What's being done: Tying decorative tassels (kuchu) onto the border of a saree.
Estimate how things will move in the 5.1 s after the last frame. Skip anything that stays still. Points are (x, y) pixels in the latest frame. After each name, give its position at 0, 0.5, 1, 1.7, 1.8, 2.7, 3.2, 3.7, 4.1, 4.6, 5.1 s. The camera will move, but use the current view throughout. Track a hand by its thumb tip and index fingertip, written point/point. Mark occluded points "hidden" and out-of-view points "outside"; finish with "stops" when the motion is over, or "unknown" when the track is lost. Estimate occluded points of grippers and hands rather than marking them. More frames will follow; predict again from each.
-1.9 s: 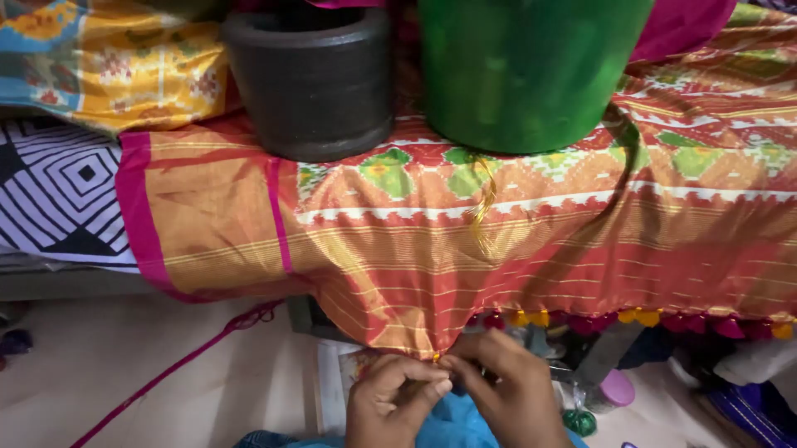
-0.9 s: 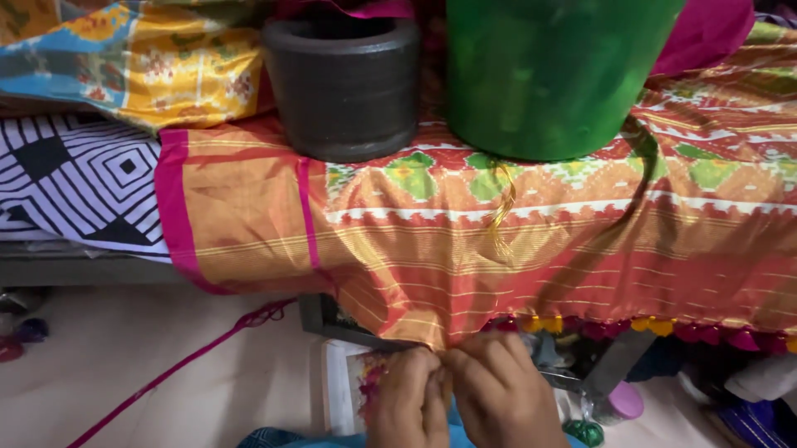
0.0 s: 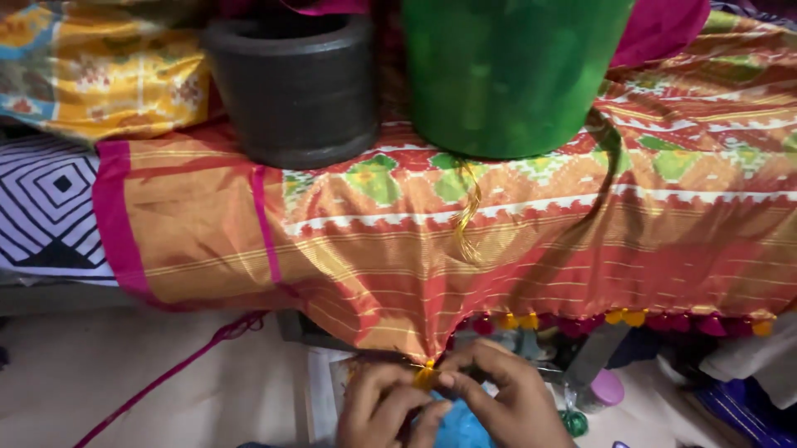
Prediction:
yellow silk thread bunch: (425, 378) (429, 409) (437, 368) (411, 409) (414, 408) (429, 398) (426, 385) (444, 405) (432, 379) (431, 401) (435, 361)
left hand: (438, 404)/(423, 397) (417, 383)/(413, 375) (438, 384)/(434, 377) (418, 377)/(414, 378) (412, 381)/(410, 378) (409, 378)/(408, 379) (415, 369)/(417, 366) (419, 373)/(418, 372) (417, 376)/(416, 376) (408, 374)/(400, 373) (437, 383)/(431, 375)
right hand: (448, 382)/(447, 375) (458, 384)/(448, 370) (463, 392)/(449, 371) (434, 380)/(433, 370) (429, 385)/(422, 364) (478, 372)/(480, 371) (483, 385)/(489, 365) (483, 374)/(483, 368) (437, 397)/(449, 351) (466, 380)/(471, 372) (467, 375)/(455, 360)

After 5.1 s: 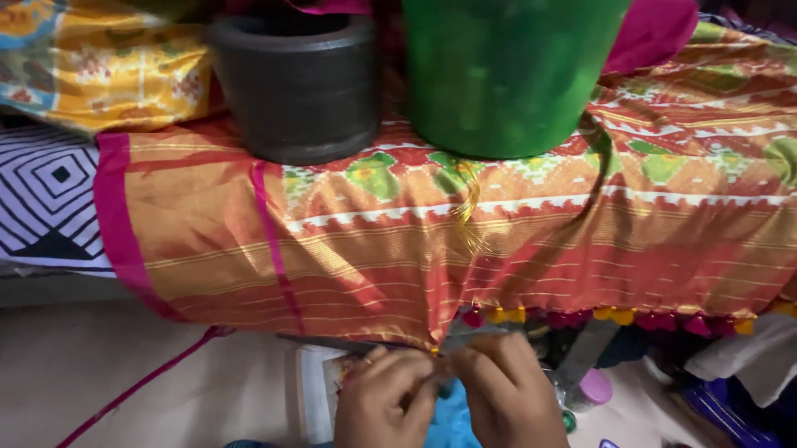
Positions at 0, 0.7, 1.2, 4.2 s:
yellow silk thread bunch: (435, 356) (408, 395) (430, 398) (402, 381)
left hand: (437, 377)/(430, 370) (424, 376)/(417, 371) (428, 371)/(423, 372) (381, 337)/(379, 308)
right hand: (466, 369)/(454, 354) (439, 373)/(433, 352) (479, 367)/(479, 365) outside/(637, 433)

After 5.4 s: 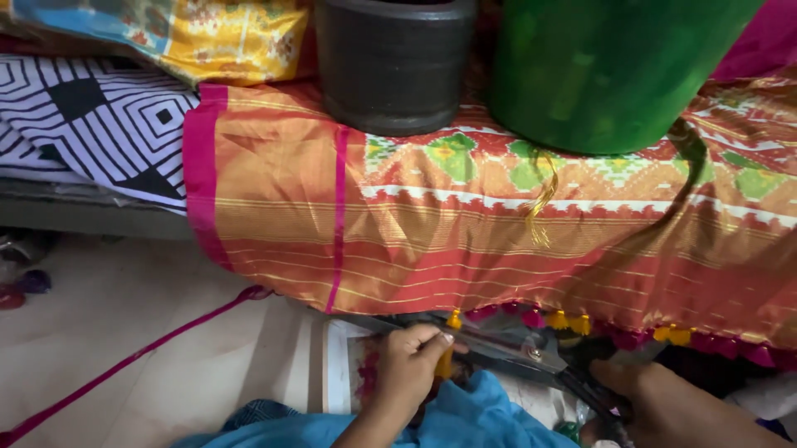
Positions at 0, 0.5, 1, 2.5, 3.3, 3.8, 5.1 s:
yellow silk thread bunch: (445, 361) (408, 415) outside (439, 370) (440, 371) hidden (450, 330)
sewing needle: hidden hidden hidden hidden (459, 323) hidden (490, 304)

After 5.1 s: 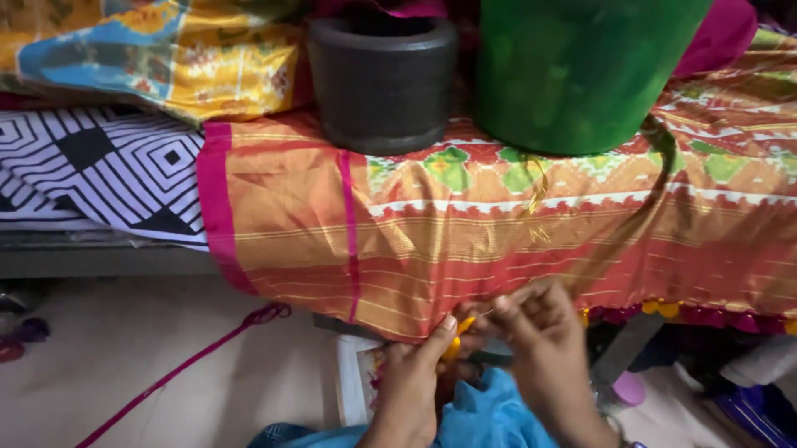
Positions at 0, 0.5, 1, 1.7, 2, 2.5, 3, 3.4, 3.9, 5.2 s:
yellow silk thread bunch: (456, 342) (501, 305) (439, 386) (445, 384) (447, 343) (437, 377) (448, 371) (450, 394) (472, 379) (446, 355)
sewing needle: (491, 312) (573, 272) hidden hidden hidden hidden hidden hidden hidden hidden
left hand: (449, 319)/(462, 314) (444, 326)/(451, 315) (439, 358)/(451, 354) (443, 341)/(451, 339) (450, 349)/(448, 349) (458, 336)/(461, 329) (453, 340)/(458, 340) (460, 355)/(453, 348) (456, 341)/(465, 350) (440, 330)/(451, 336)
right hand: (507, 298)/(516, 298) (608, 270)/(620, 269) unknown

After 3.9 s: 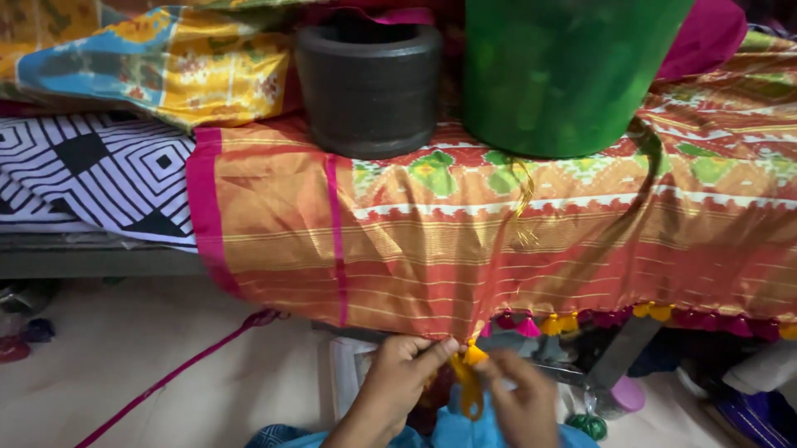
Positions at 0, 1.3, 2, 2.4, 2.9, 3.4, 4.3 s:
yellow silk thread bunch: (468, 383) (443, 359) (427, 373) (417, 381) (414, 373) (428, 390) (419, 349)
left hand: (453, 346)/(462, 355) (437, 334)/(448, 340) (442, 338)/(453, 347) (447, 352)/(455, 343) (423, 332)/(427, 327) (429, 349)/(434, 349) (431, 355)/(425, 340)
right hand: (486, 365)/(484, 358) (542, 387)/(532, 362) (455, 411)/(457, 364) (482, 357)/(464, 331) (419, 328)/(405, 303) (436, 351)/(436, 329) (436, 339)/(424, 316)

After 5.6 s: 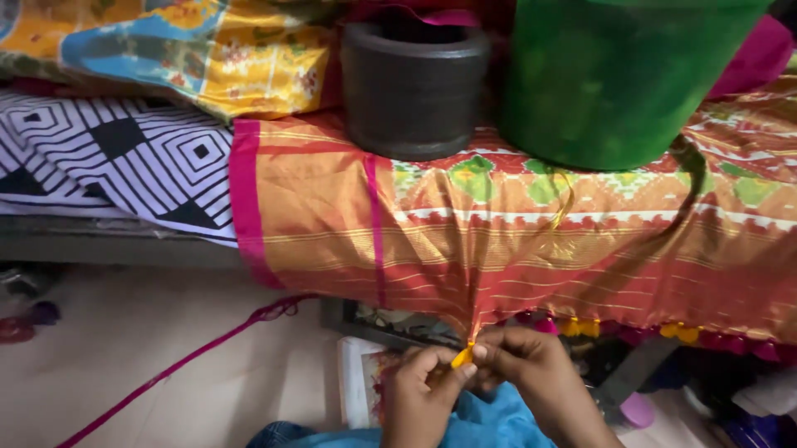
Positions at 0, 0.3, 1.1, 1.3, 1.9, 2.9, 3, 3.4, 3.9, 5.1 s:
yellow silk thread bunch: (463, 357) (472, 374) (458, 366) (463, 368) (468, 348) (478, 398) (470, 385) (479, 387) (469, 349) (462, 380)
left hand: (469, 366)/(463, 362) (429, 323)/(430, 317) (443, 336)/(436, 340) (459, 343)/(462, 345) (460, 355)/(458, 354) (464, 361)/(460, 362) (463, 361)/(458, 359) (466, 369)/(463, 367) (474, 384)/(470, 373) (447, 358)/(448, 350)
right hand: (482, 351)/(472, 354) (487, 348)/(481, 352) (486, 344)/(477, 344) (483, 346)/(475, 347) (480, 349)/(477, 348) (488, 376)/(474, 348) (483, 375)/(472, 343) (493, 367)/(492, 356) (478, 370)/(474, 369) (497, 367)/(491, 355)

